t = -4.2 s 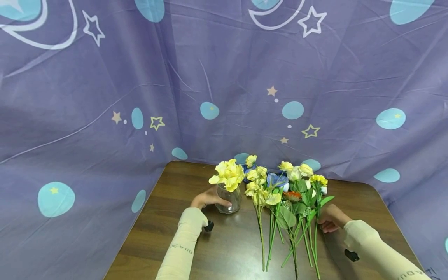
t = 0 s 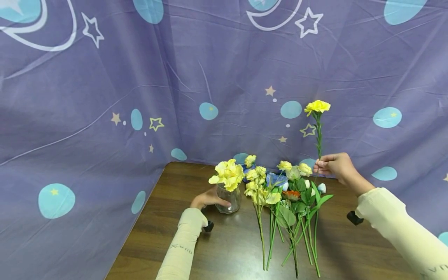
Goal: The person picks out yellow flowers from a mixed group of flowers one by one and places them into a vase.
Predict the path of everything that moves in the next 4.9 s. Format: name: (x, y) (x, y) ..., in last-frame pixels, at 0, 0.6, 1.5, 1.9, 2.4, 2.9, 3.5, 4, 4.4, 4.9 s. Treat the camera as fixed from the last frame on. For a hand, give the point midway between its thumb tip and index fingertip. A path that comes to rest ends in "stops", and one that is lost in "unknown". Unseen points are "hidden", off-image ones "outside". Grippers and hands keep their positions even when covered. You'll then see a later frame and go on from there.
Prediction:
yellow carnation with leafy stem: (319, 136) (313, 117) (287, 107) (279, 106) (265, 107) (256, 102) (247, 103) (242, 110) (239, 121) (238, 126)
right hand: (309, 163) (302, 145) (279, 135) (272, 135) (263, 135) (253, 132) (243, 132) (238, 137) (237, 147) (235, 153)

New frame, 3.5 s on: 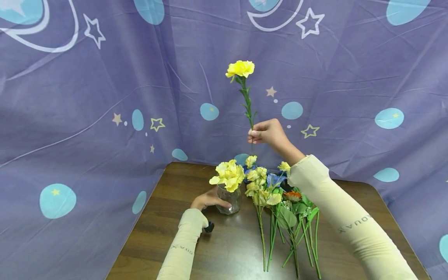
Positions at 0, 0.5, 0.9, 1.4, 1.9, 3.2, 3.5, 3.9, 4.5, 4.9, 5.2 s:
yellow carnation with leafy stem: (248, 103) (243, 110) (240, 121) (239, 127) (236, 135) (244, 141) (245, 142) (249, 145) stops
right hand: (244, 132) (239, 137) (238, 147) (236, 154) (233, 160) (235, 171) (235, 170) (234, 173) (233, 176) stops

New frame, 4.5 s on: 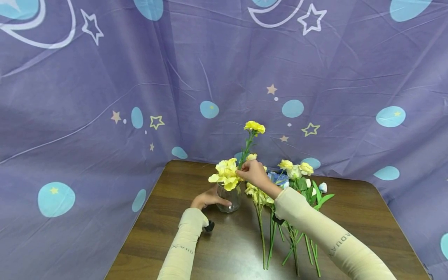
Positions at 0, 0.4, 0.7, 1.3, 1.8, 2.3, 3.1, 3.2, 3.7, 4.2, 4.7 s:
right hand: (233, 174) (236, 176) (236, 175) (243, 171) (255, 176) (267, 194) (274, 216) (274, 219) (277, 223) (280, 229) (282, 228)

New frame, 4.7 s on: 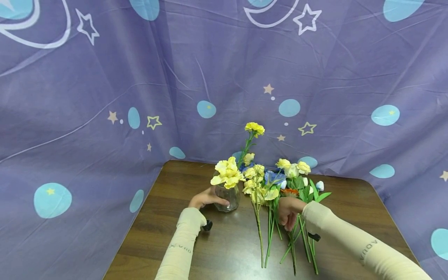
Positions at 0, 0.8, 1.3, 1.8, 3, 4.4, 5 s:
large ruffled pale yellow flower: (271, 195) (266, 201) (265, 194) (264, 188) (278, 142) (283, 122) (280, 110)
right hand: (279, 226) (297, 201) unknown

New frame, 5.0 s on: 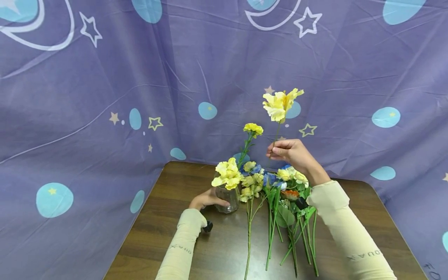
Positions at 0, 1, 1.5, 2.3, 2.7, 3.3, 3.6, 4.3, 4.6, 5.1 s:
large ruffled pale yellow flower: (280, 112) (253, 122) (252, 130) (241, 139) (243, 134) (246, 136) (243, 134) (239, 143) (235, 146) (246, 141)
right hand: (264, 150) (244, 156) (239, 163) (231, 169) (230, 167) (230, 160) (230, 160) (230, 168) (228, 170) (231, 163)

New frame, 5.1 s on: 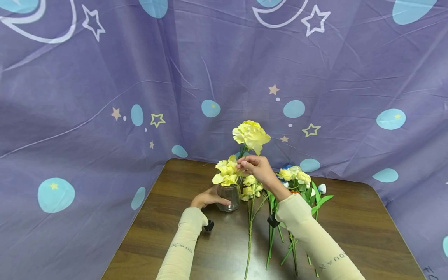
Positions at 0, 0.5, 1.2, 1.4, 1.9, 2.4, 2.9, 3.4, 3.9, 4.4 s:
large ruffled pale yellow flower: (250, 140) (244, 143) (234, 148) (238, 145) (241, 144) (238, 147) (232, 157) (231, 163) (234, 163) (236, 163)
right hand: (234, 162) (233, 165) (229, 167) (229, 164) (232, 161) (232, 162) (233, 172) (232, 177) (238, 177) (241, 177)

